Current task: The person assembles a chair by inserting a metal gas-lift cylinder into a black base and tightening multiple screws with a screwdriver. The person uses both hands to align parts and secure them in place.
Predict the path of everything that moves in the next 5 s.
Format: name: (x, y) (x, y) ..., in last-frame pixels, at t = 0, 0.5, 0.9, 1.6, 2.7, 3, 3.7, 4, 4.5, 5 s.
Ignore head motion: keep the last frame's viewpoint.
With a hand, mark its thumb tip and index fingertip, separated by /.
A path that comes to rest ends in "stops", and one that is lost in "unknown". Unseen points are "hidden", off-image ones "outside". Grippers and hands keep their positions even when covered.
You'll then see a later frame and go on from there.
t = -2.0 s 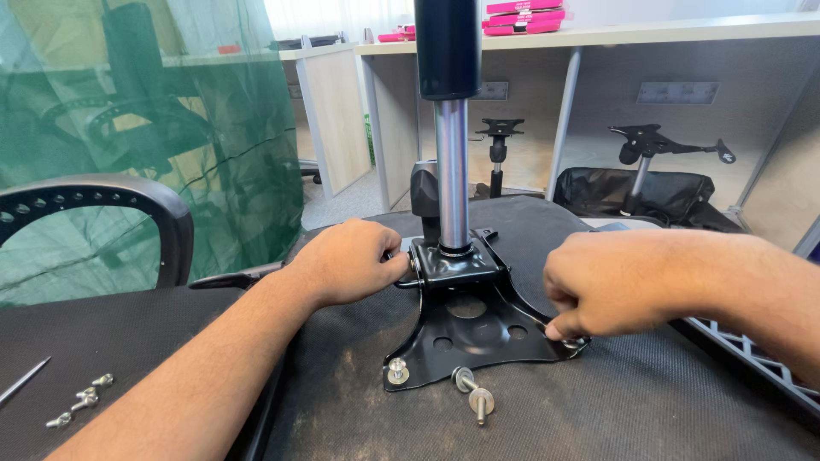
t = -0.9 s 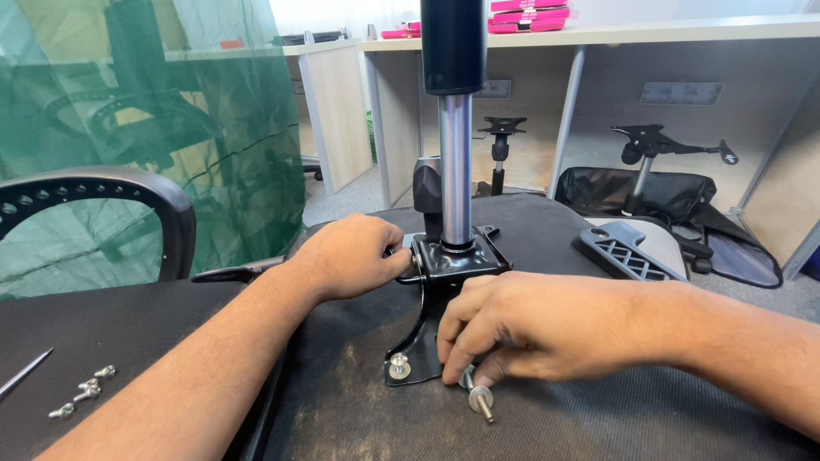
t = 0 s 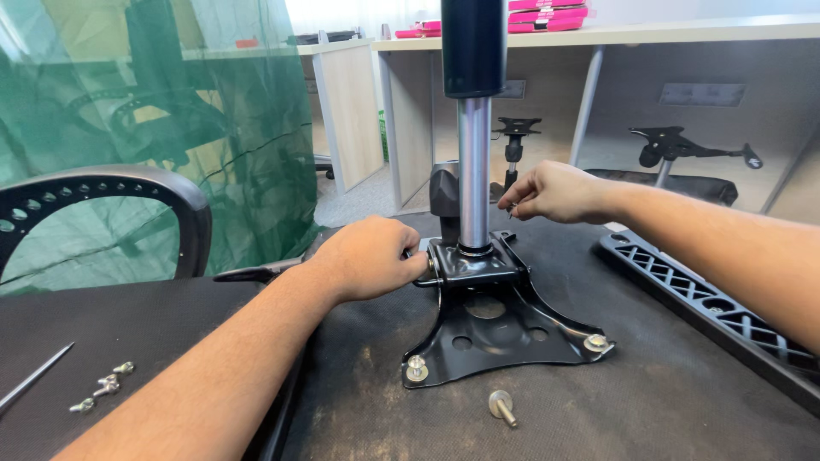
silver bolt with washer: (510, 209) (506, 224) stops
right hand: (516, 215)/(500, 207) (513, 226)/(496, 223) (504, 229)/(504, 222) (497, 202)/(504, 213) (500, 226)/(509, 222) (497, 214)/(504, 217) (497, 212)/(503, 210) (495, 225)/(525, 226) (511, 224)/(540, 226) (509, 429)/(462, 410)

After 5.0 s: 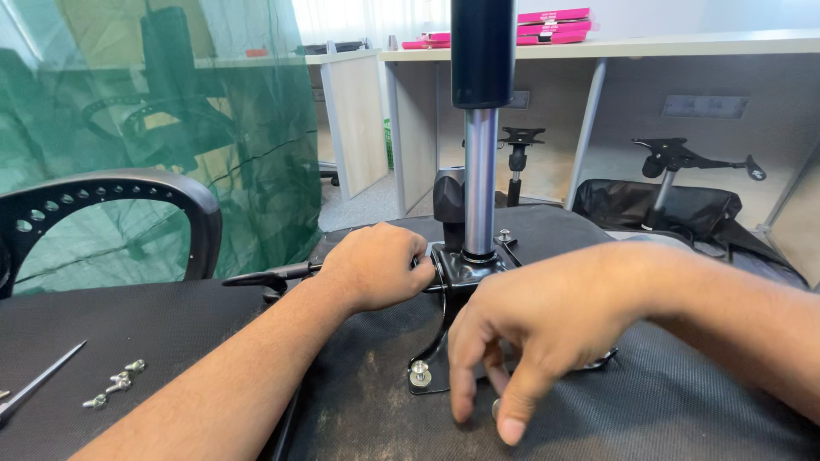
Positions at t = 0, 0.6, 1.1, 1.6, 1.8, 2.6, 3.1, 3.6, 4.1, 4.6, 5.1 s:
silver bolt with washer: (497, 410) hidden hidden (408, 220) (411, 218) hidden hidden hidden hidden hidden hidden
right hand: (514, 439)/(466, 419) (565, 296)/(558, 296) (483, 163)/(481, 158) (409, 219)/(404, 217) (416, 220)/(411, 220) (415, 241)/(411, 243) (417, 244)/(413, 244) stops

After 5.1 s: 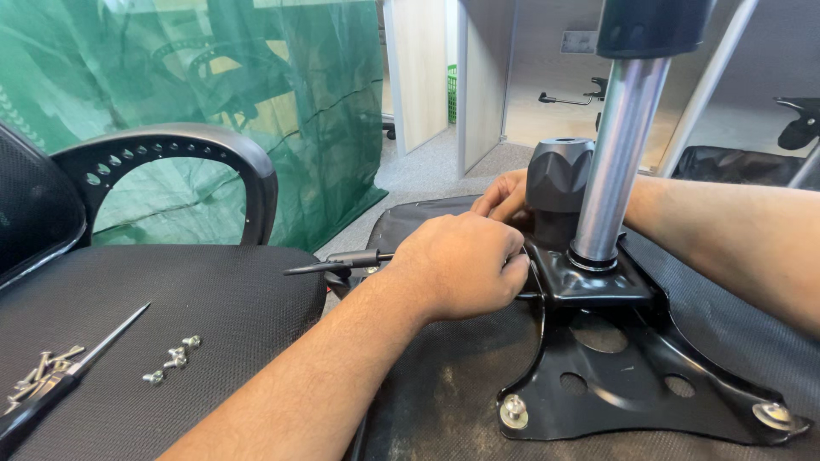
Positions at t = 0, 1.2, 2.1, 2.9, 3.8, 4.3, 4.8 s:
black-handled screwdriver: (68, 375) (68, 375) (68, 375) (68, 375) (68, 375) (77, 359) (67, 349)
left hand: (515, 264)/(505, 273) (515, 266)/(496, 279) (510, 260)/(489, 266) (517, 263)/(486, 260) (158, 327)/(152, 327) (71, 402)/(59, 372) (45, 396)/(1, 367)
right hand: (493, 232)/(480, 231) (484, 230)/(478, 227) (573, 137)/(548, 131) (589, 131)/(565, 128) (542, 280)/(539, 255) (541, 285)/(536, 259) (537, 278)/(536, 257)

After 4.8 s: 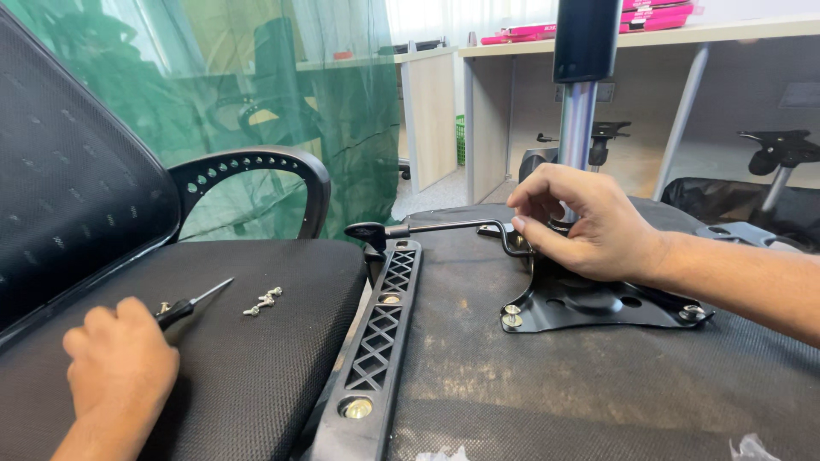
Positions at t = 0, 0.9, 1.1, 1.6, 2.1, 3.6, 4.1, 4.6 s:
black-handled screwdriver: (177, 311) (460, 135) (483, 135) (512, 171) (505, 177) (508, 172) (510, 171) (515, 175)
left hand: (158, 348)/(129, 324) (432, 44)/(388, 22) (452, 44)/(413, 43) (494, 165)/(482, 139) (479, 163)/(486, 141) (517, 194)/(517, 183) (517, 194)/(519, 185) (510, 193)/(514, 172)
right hand: (520, 222)/(519, 209) (493, 206)/(499, 194) (496, 228)/(483, 226) (497, 269)/(486, 273) (493, 276)/(490, 276) (514, 74)/(480, 54) (514, 63)/(486, 50) (520, 68)/(498, 50)

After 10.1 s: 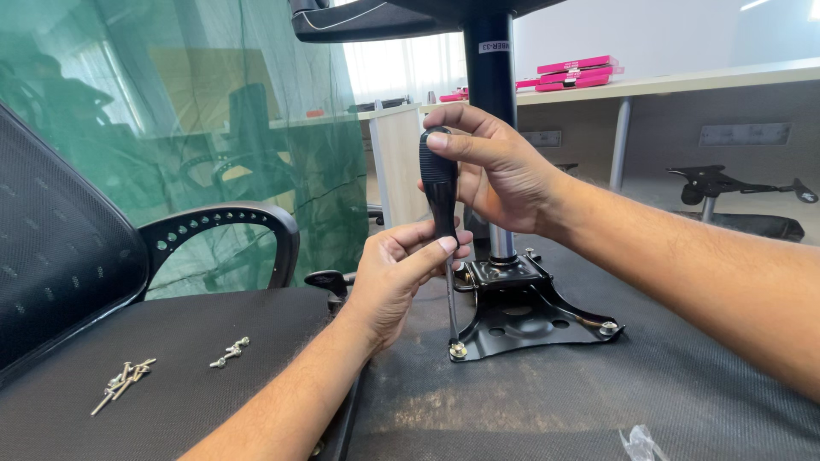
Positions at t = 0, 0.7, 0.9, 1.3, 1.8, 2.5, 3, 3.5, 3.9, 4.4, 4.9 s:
right hand: (435, 136)/(423, 122) (449, 127)/(421, 123) (448, 129)/(423, 120) (450, 128)/(426, 123) (450, 126)/(427, 125) (439, 132)/(427, 121) (438, 132)/(423, 122) (433, 133)/(420, 124) (446, 132)/(424, 125) (444, 135)/(428, 125) (431, 138)/(419, 126)

